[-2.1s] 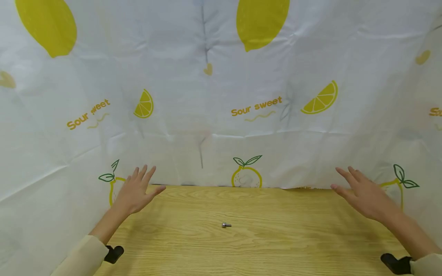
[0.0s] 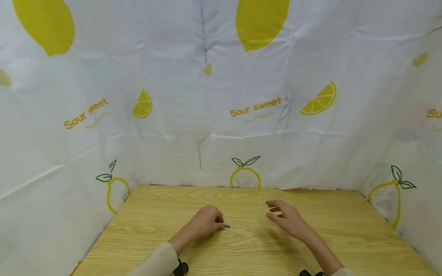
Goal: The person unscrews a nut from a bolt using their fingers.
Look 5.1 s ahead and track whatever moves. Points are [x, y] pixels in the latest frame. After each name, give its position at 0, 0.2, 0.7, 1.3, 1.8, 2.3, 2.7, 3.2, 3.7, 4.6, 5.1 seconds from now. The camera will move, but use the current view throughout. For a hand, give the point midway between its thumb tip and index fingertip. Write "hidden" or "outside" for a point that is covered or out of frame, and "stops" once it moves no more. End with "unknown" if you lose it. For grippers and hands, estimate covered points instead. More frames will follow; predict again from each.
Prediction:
small silver bolt: [227, 225] [228, 225] [233, 215] [238, 208] stops
small silver nut: hidden hidden [231, 215] [237, 208] stops
left hand: [230, 228] [231, 228] [236, 218] [242, 211] [242, 210] stops
right hand: [270, 208] [266, 210] [255, 209] [247, 205] [244, 209] stops

